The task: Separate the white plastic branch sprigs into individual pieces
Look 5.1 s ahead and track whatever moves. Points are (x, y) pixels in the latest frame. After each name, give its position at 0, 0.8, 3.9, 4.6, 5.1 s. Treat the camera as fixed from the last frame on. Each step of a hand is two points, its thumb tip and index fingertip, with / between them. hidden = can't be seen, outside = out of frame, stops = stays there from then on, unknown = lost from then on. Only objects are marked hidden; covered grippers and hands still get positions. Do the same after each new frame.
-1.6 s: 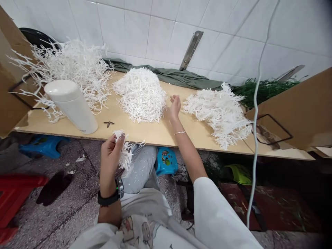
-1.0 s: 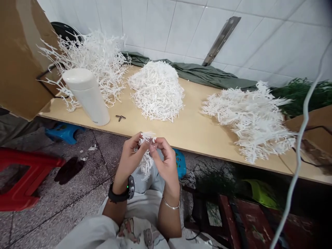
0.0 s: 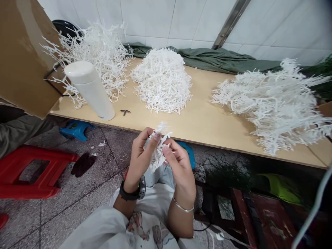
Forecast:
white plastic branch sprig bunch: (158, 147) (166, 157) (154, 146) (156, 153) (141, 143)
left hand: (158, 134)/(158, 140) (183, 143)/(176, 156) (154, 132)/(159, 140) (166, 143)/(158, 162) unknown
right hand: (163, 147)/(163, 153) (187, 143)/(188, 159) unknown

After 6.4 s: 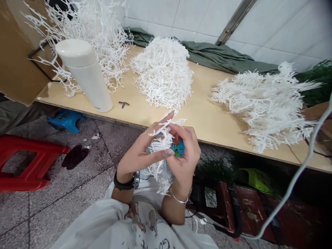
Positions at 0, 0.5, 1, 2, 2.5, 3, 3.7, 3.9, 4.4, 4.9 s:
white plastic branch sprig bunch: (162, 147) (159, 151) (165, 146) (164, 147) (165, 150) (162, 159) (166, 164) (166, 170) (146, 151) (149, 148)
left hand: (169, 152)/(176, 119) (151, 139)/(168, 126) (167, 143)/(172, 141) (175, 139)/(169, 146) (179, 140)/(165, 154) (169, 144)/(164, 158) (177, 148)/(170, 169) (167, 151)/(159, 174) (143, 129)/(144, 147) (152, 135)/(151, 153)
right hand: (165, 141)/(167, 127) (178, 140)/(170, 148) (183, 134)/(174, 150) (173, 142)/(176, 152) (171, 142)/(173, 152) (170, 142)/(168, 154) (185, 141)/(182, 161) (216, 135)/(200, 154) (179, 107)/(182, 103) (164, 131)/(165, 146)

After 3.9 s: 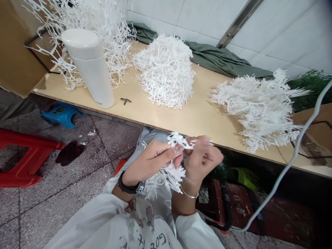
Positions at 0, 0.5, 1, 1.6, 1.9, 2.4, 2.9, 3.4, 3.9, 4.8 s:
white plastic branch sprig bunch: (171, 166) (151, 148) (153, 145) (166, 152) (168, 155) (150, 148) (159, 140) (163, 153) (154, 159) (165, 169)
left hand: (174, 147)/(164, 170) (149, 125)/(148, 144) (158, 132)/(155, 149) (174, 151)/(161, 169) (178, 152)/(167, 168) (149, 134)/(149, 154) (166, 131)/(165, 140) (179, 137)/(164, 155) (149, 122)/(144, 142) (171, 136)/(155, 158)
right hand: (219, 133)/(203, 151) (182, 106)/(185, 102) (169, 128)/(170, 143) (205, 132)/(187, 149) (210, 137)/(187, 150) (233, 123)/(210, 127) (192, 132)/(185, 131) (182, 144)/(182, 160) (281, 155)/(243, 167) unknown

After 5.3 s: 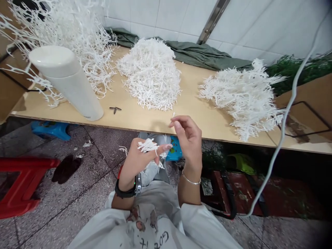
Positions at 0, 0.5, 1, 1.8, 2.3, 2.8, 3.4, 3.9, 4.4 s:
white plastic branch sprig bunch: (153, 152) (158, 151) (165, 155) (150, 154) (151, 153) (158, 157) (164, 156) (169, 165) (158, 164)
left hand: (171, 146)/(156, 164) (162, 154)/(149, 159) (172, 154)/(155, 172) (141, 134)/(146, 161) (143, 135)/(147, 145) (159, 141)/(159, 140) (170, 154)/(172, 151) (178, 160)/(172, 165) (161, 149)/(155, 159)
right hand: (175, 124)/(172, 121) (150, 149)/(161, 145) (173, 140)/(178, 154) (166, 111)/(168, 103) (167, 141)/(157, 137) (169, 141)/(166, 141) (186, 150)/(177, 152) (181, 147)/(191, 162) (202, 115)/(199, 128)

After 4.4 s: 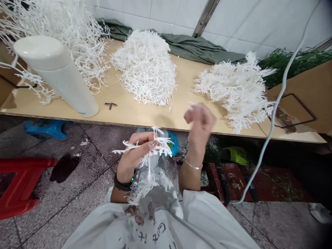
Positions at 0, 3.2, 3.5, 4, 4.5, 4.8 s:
white plastic branch sprig bunch: (153, 156) (135, 147) (142, 145) (151, 152) (156, 150) (147, 150)
left hand: (156, 141)/(150, 152) (137, 127)/(135, 135) (144, 129)/(144, 141) (156, 139)/(152, 147) (157, 141)/(153, 154) (156, 144)/(148, 162)

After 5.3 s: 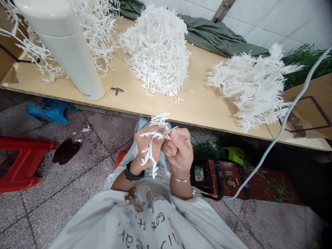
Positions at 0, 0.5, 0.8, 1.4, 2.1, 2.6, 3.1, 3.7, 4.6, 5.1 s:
white plastic branch sprig bunch: (156, 137) (146, 134) (144, 132) (148, 140) (154, 137) (153, 137) (160, 154) (153, 141) hidden hidden
left hand: (164, 129)/(160, 147) (152, 113)/(148, 137) (148, 112)/(151, 133) (135, 119)/(130, 145) (158, 120)/(154, 144) (163, 126)/(158, 145) (155, 127)/(144, 152) (131, 100)/(154, 119) (163, 146)/(182, 133) (174, 141)/(190, 136)
right hand: (173, 130)/(173, 152) (200, 107)/(195, 124) (175, 99)/(181, 97) (229, 125)/(206, 138) (170, 123)/(154, 114) (169, 122)/(169, 138) (234, 139)/(212, 146) (185, 94)/(182, 95) unknown

